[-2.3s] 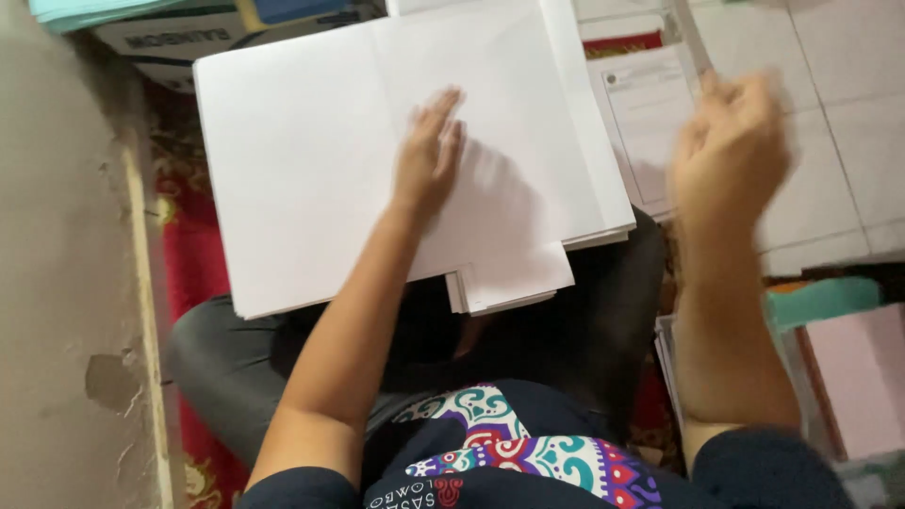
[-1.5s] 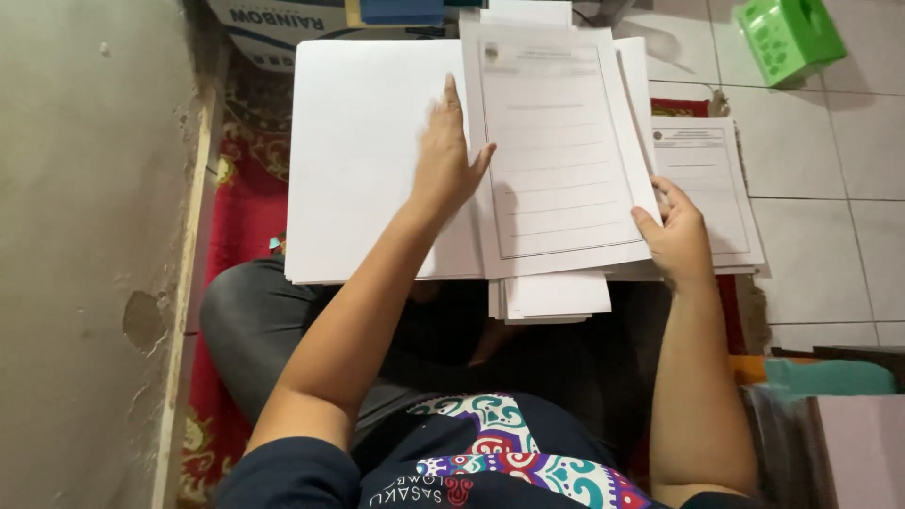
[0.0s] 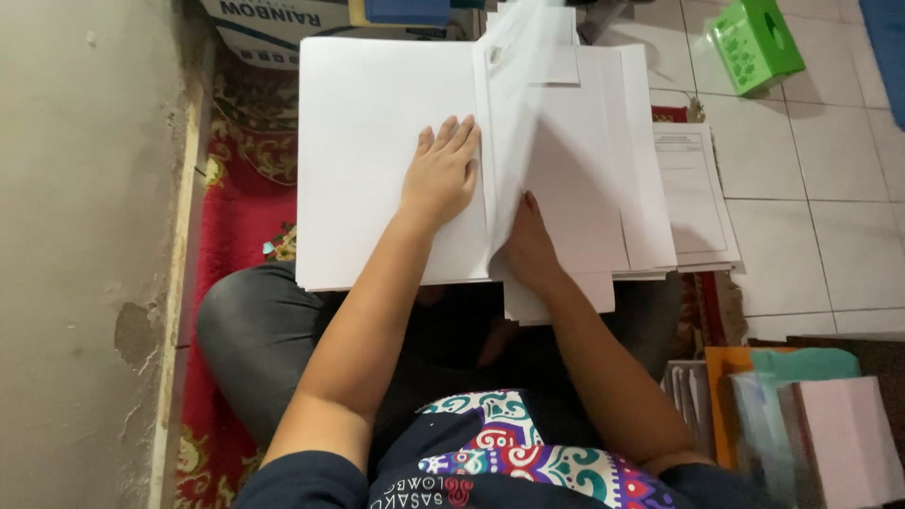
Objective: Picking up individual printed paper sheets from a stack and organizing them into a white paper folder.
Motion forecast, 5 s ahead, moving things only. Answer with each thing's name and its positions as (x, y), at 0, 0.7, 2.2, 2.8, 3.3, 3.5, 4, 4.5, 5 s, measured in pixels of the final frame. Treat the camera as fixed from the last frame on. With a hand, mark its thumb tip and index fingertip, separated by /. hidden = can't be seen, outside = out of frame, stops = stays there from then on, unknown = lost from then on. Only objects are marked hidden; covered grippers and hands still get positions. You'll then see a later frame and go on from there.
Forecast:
white paper folder with printed cover: (537, 153) (500, 151) (478, 133) (492, 142) (496, 139) (500, 143) (500, 145) (502, 148) (483, 151)
left hand: (472, 164)/(476, 130) (493, 118)/(486, 78) (515, 115)/(497, 69) (507, 114)/(492, 69) (510, 118)/(493, 73) (503, 121)/(497, 81) (502, 123)/(498, 81) (505, 122)/(497, 77) (495, 145)/(482, 103)
right hand: (487, 225)/(497, 191) (493, 201)/(509, 160) (607, 30)/(614, 9) (594, 280)/(609, 176) (539, 174)/(556, 129) (533, 88)/(560, 54) (530, 4)/outside (564, 22)/(573, 7) (592, 216)/(630, 175)

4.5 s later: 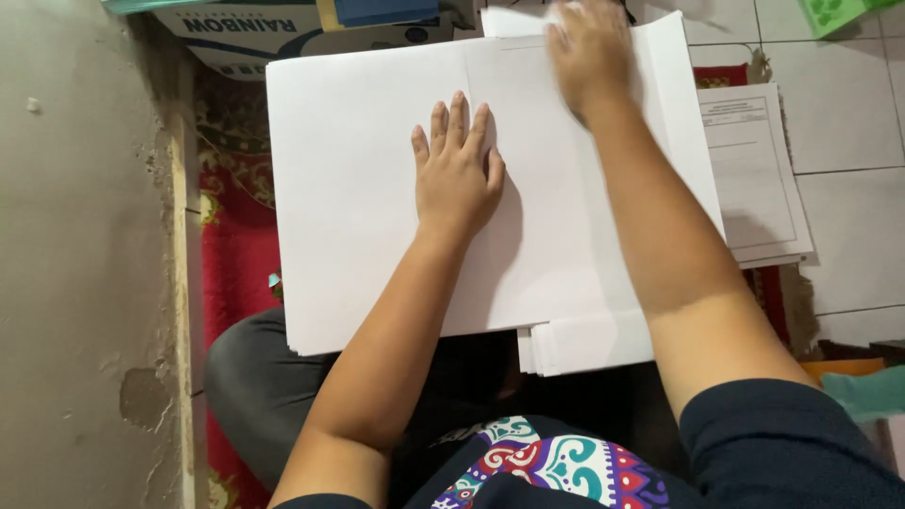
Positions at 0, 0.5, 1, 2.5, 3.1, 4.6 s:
white paper folder with printed cover: (492, 184) (464, 181) (460, 189) (452, 192) stops
white paper folder with printed cover: (749, 173) (749, 173) (749, 173) (748, 211) (749, 216) (754, 227)
left hand: (492, 157)/(479, 106) (483, 184)/(464, 137) (489, 105)/(466, 59) (554, 192)/(540, 140) (557, 192)/(543, 141) (557, 194)/(550, 142)
right hand: (553, 26)/(563, 4) (602, 251)/(643, 200) (599, 273)/(655, 218) (684, 269)/(713, 261) (698, 270)/(706, 281) (689, 255)/(712, 236)

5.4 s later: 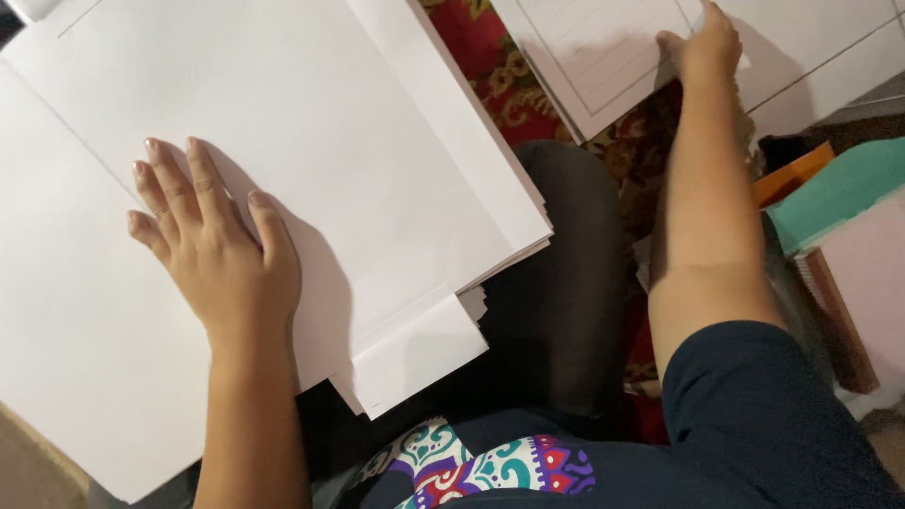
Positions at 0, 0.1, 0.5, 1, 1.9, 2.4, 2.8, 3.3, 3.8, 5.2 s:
white paper folder with printed cover: (608, 42) (607, 38) (610, 37) (611, 32) (421, 56) (282, 189) (279, 193) (273, 210) (226, 274) (198, 246)
left hand: (255, 200)/(193, 141) (254, 199)/(191, 140) (256, 199)/(192, 138) (255, 195)/(192, 132) (162, 343)/(151, 292) (247, 329)/(193, 285) (263, 330)/(197, 279) (266, 327)/(199, 276) (227, 347)/(182, 302) (199, 249)/(134, 207)
right hand: (663, 37)/(701, 3) (665, 34)/(707, 0) (666, 30)/(710, 18) (669, 25)/outside (587, 116)/(576, 56) (434, 228)/(425, 170) (429, 227)/(430, 178) (408, 237)/(406, 193) (248, 354)/(228, 291) (442, 214)/(423, 139)

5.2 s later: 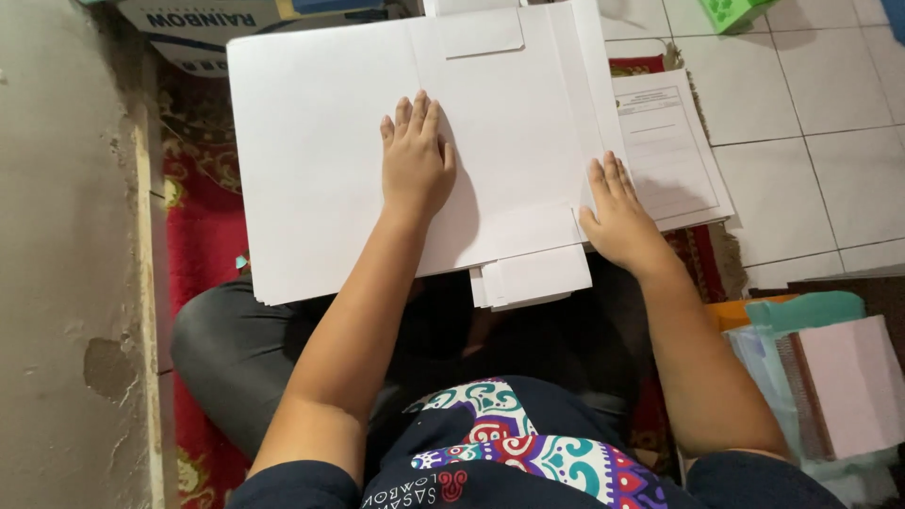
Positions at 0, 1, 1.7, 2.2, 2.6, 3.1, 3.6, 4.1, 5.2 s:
white paper folder with printed cover: (431, 148) (427, 152) (436, 136) (447, 143) (458, 152) (447, 166) (429, 147) (432, 162) (405, 156)
left hand: (443, 145)/(431, 102) (449, 140)/(432, 92) (448, 137)/(426, 91) (449, 141)/(433, 95) (448, 142)/(433, 99) (450, 145)/(436, 101) (464, 250)/(456, 207) (446, 59)/(423, 15) (465, 121)/(446, 78)
right hand: (588, 210)/(597, 163) (546, 21)/outside (455, 294)/(460, 207) (481, 113)/(521, 75) (435, 36)/outside (556, 75)/(582, 34) (547, 132)/(569, 90) (557, 137)/(584, 91) unknown

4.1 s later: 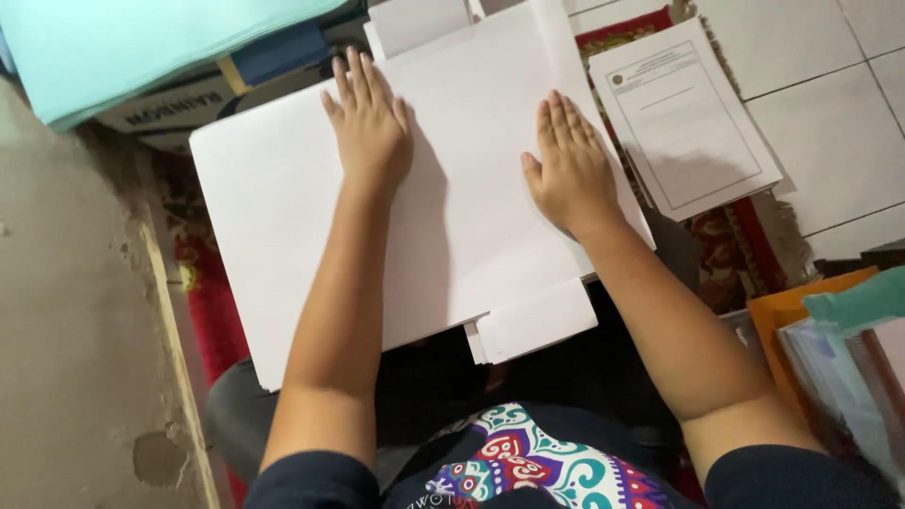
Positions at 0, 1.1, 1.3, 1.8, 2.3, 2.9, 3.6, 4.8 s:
white paper folder with printed cover: (417, 191) (397, 185) (392, 178) (276, 232) stops
white paper folder with printed cover: (684, 120) (684, 120) (684, 120) (703, 121) (654, 135) (467, 138) (468, 155) (474, 147)
left hand: (397, 99)/(364, 59) (427, 162)/(399, 120) (424, 161)/(393, 123) (427, 159)/(398, 120) (429, 158)/(401, 117) (502, 235)/(518, 226) (390, 231)/(363, 180) (412, 241)/(384, 179)

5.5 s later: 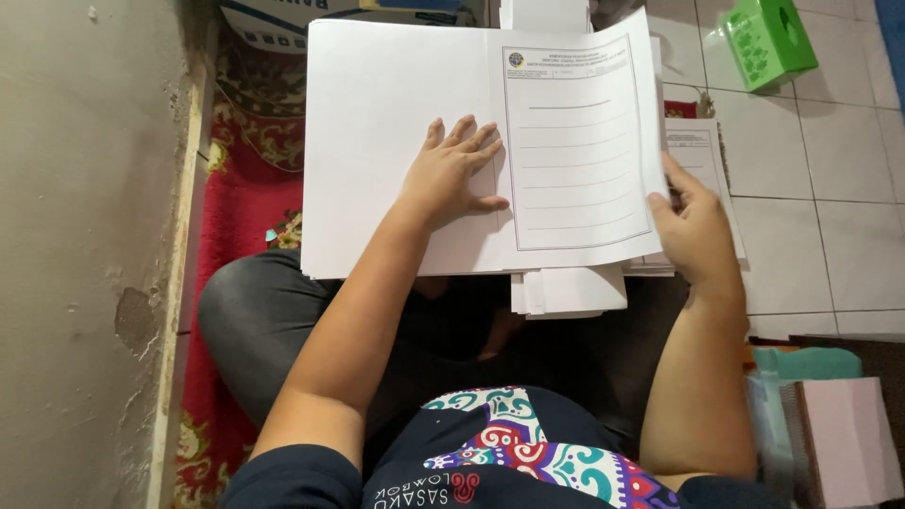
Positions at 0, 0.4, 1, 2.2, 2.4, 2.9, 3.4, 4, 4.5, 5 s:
white paper folder with printed cover: (580, 146) (550, 142) (500, 166) (470, 152) (472, 152) (477, 141) (486, 146) (487, 147) (485, 148) (497, 153)
left hand: (506, 211)/(497, 142) (484, 182)/(494, 142) (413, 142)/(409, 97) (499, 116)/(485, 67) (500, 115)/(490, 66) (491, 108)/(485, 61) (494, 110)/(485, 66) (496, 109)/(486, 65) (497, 114)/(487, 68) (495, 117)/(495, 77)
right hand: (661, 204)/(660, 158) (561, 191)/(543, 163) (488, 225)/(494, 175) (616, 102)/(636, 61) (616, 46)/(625, 13) (595, 252)/(611, 164) (587, 266)/(612, 198) (605, 279)/(606, 296) (536, 233)/(556, 181) (547, 68)/(595, 56)

